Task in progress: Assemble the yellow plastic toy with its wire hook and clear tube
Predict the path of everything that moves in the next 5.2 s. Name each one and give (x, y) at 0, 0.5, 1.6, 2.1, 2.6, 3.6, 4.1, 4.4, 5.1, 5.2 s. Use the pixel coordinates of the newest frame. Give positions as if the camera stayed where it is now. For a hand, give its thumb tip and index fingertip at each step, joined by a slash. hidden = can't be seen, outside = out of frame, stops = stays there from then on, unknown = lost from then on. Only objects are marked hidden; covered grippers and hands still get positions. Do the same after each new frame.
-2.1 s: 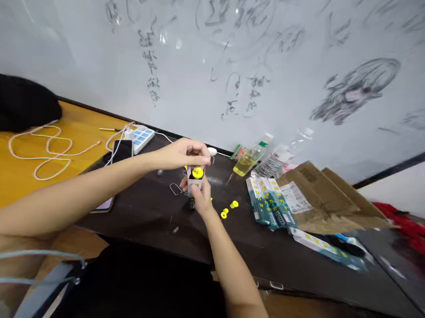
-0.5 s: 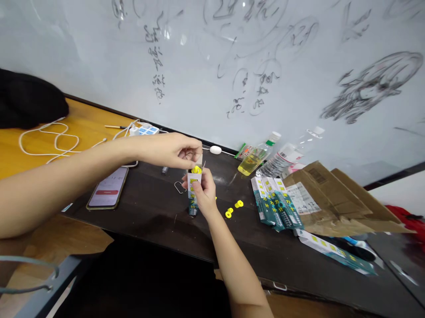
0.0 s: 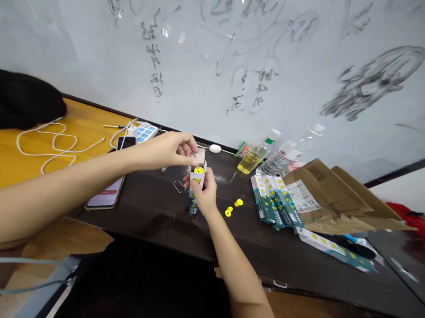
white and teal carton: (195, 190) hidden (201, 193) (211, 190) (205, 189) (197, 180) (204, 178) (198, 170) (270, 189) (270, 189)
left hand: (197, 164)/(196, 155) (196, 168)/(202, 167) (207, 172)/(208, 168) (217, 175)/(217, 166) (216, 176)/(210, 160) (198, 165)/(198, 146) (194, 211)/(199, 177) (193, 203)/(195, 171) (195, 197)/(200, 192) (194, 198)/(198, 198)

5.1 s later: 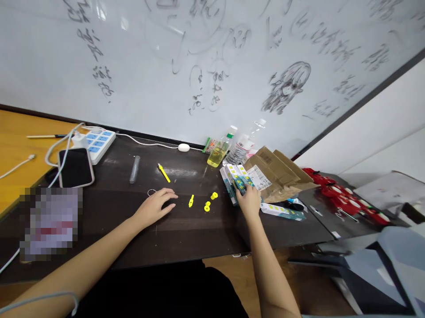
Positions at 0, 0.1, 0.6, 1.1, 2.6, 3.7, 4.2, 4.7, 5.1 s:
long yellow rod with spring: (164, 173) (164, 173) (164, 173) (162, 175) (171, 206) (168, 200) (155, 179) (160, 184) (159, 187)
round yellow end cap: (207, 208) (207, 208) (207, 208) (207, 208) (208, 209) (178, 200) (161, 176) (165, 181) (163, 184)
left hand: (174, 204)/(178, 197) (174, 205)/(177, 204) (161, 182)/(164, 179) (158, 181)/(165, 172) (175, 206)/(175, 206) (174, 199)/(173, 204) (160, 179)/(163, 175) (163, 185)/(164, 187) (170, 189)/(167, 192)
right hand: (239, 190)/(245, 186) (240, 190)/(246, 185) (179, 184)/(182, 180) (163, 175)/(164, 175) (208, 212)/(205, 209) (175, 205)/(178, 197) (173, 194)/(169, 194) (176, 199)/(175, 200) (171, 194)/(172, 194)

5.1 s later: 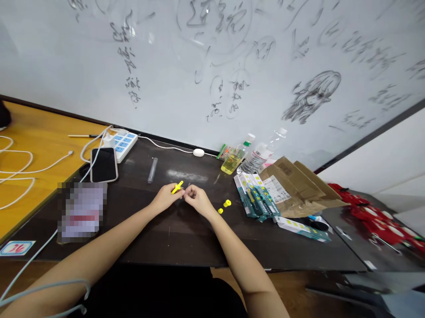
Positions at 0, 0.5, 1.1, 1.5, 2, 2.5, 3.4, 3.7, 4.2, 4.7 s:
long yellow rod with spring: (176, 189) (179, 194) (179, 195) (178, 184) (182, 192) (179, 193) (182, 197) stops
wire hook: (184, 194) (190, 203) (190, 189) (189, 191) (190, 189) (191, 190) hidden hidden hidden hidden
left hand: (185, 192)/(181, 194) (186, 198)/(181, 201) (185, 197)/(181, 200) (181, 187)/(182, 187) (184, 193)/(187, 194) (183, 193)/(185, 193) (185, 198)/(188, 202) (185, 198)/(189, 201) (185, 199)/(187, 203) (183, 200)/(184, 204)
right hand: (185, 196)/(186, 197) (185, 196)/(188, 197) (184, 200)/(189, 201) (190, 193)/(193, 198) (189, 193)/(186, 196) (195, 189)/(195, 193) (188, 194)/(189, 198) stops

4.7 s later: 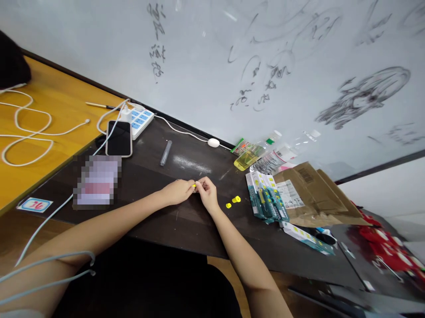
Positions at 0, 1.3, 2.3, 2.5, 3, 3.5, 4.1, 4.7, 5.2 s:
long yellow rod with spring: (193, 185) (191, 186) (190, 185) (190, 186) (194, 184) (199, 175) (192, 175) (181, 180) (181, 186)
round yellow end cap: hidden (195, 186) (195, 183) (196, 184) (198, 185) (215, 179) (194, 190) (175, 191) (174, 196)
wire hook: hidden hidden (202, 178) hidden hidden hidden (197, 196) (179, 194) (179, 200)
left hand: (194, 187)/(193, 191) (200, 181)/(194, 185) (196, 182)/(195, 185) (197, 183)/(195, 185) (200, 185)/(191, 188) (185, 161)/(183, 160) (194, 167)/(195, 165) (188, 170)/(193, 169) (195, 171)/(194, 173)
right hand: (197, 182)/(199, 187) (201, 180)/(199, 185) (207, 176)/(202, 181) (206, 177)/(201, 182) (203, 180)/(199, 184) (208, 177)/(212, 178) (188, 192)/(192, 189) (197, 188)/(194, 188) (219, 200)/(214, 198)

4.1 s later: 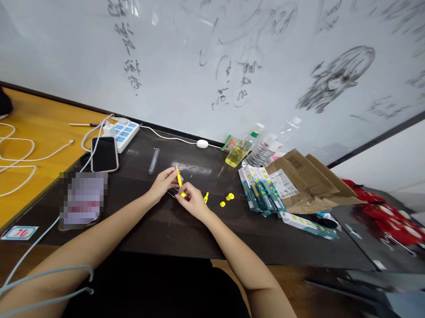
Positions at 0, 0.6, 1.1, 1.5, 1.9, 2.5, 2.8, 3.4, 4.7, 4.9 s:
long yellow rod with spring: (179, 180) (170, 186) (169, 192) (169, 195) (169, 199) (169, 199) (169, 199) (167, 203) (170, 201) (170, 200)
short yellow plastic stem: (206, 198) (205, 199) (205, 199) (194, 180) (190, 188) (190, 189) (189, 189) (186, 191) (190, 183) (190, 183)
round yellow end cap: (183, 194) (165, 198) (163, 203) (160, 207) (160, 210) (160, 209) (160, 210) stops
wire hook: (187, 200) (169, 200) (169, 207) (165, 213) (166, 217) stops
left hand: (179, 171)/(182, 170) (175, 176)/(180, 173) (181, 176)/(181, 178) (182, 180)/(180, 181) (184, 182)/(181, 184) (184, 182)/(181, 184) (184, 182)/(181, 184) (184, 182)/(182, 184) (187, 181)/(183, 184) (187, 181)/(187, 187)
right hand: (177, 197)/(181, 194) (186, 192)/(184, 192) (212, 200)/(207, 199) (195, 184)/(196, 182) (188, 188)/(189, 187) (188, 189)/(188, 188) (187, 190)/(187, 190) (185, 192)/(184, 192) (193, 185)/(193, 189) (195, 184)/(193, 188)

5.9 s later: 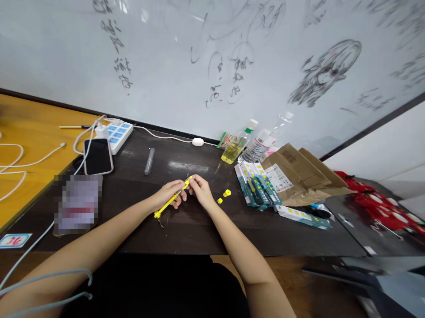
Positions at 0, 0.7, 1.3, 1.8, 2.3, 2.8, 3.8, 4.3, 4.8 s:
long yellow rod with spring: (167, 204) (167, 194) (165, 193) (168, 195) (167, 199) (167, 196) (166, 199) (191, 176) (192, 175)
short yellow plastic stem: (188, 182) (177, 167) (180, 169) (185, 174) (186, 177) (184, 177) (186, 180) (215, 162) (211, 158)
round yellow end cap: (157, 215) (161, 207) (158, 204) (157, 210) (156, 212) (158, 210) (156, 207) (181, 181) (183, 183)
wire hook: (160, 223) (164, 216) (165, 209) (163, 218) (160, 221) (162, 219) (158, 216) hidden hidden
clear plastic tube: (149, 161) (149, 161) (148, 159) (201, 155) (202, 158) (197, 160) (188, 179) (214, 162) (202, 166)
left hand: (188, 183)/(188, 189) (179, 173)/(180, 178) (178, 175)/(179, 181) (183, 180)/(181, 186) (185, 182)/(183, 188) (180, 182)/(181, 177) (168, 168)/(176, 173) (182, 176)/(183, 191) (185, 180)/(183, 190)
right hand: (190, 179)/(188, 183) (193, 175)/(189, 180) (143, 162)/(152, 166) (199, 155)/(194, 160) (197, 166)/(192, 168) (189, 171)/(188, 173) (168, 194)/(174, 190) (196, 169)/(201, 169) (193, 168)/(190, 175)

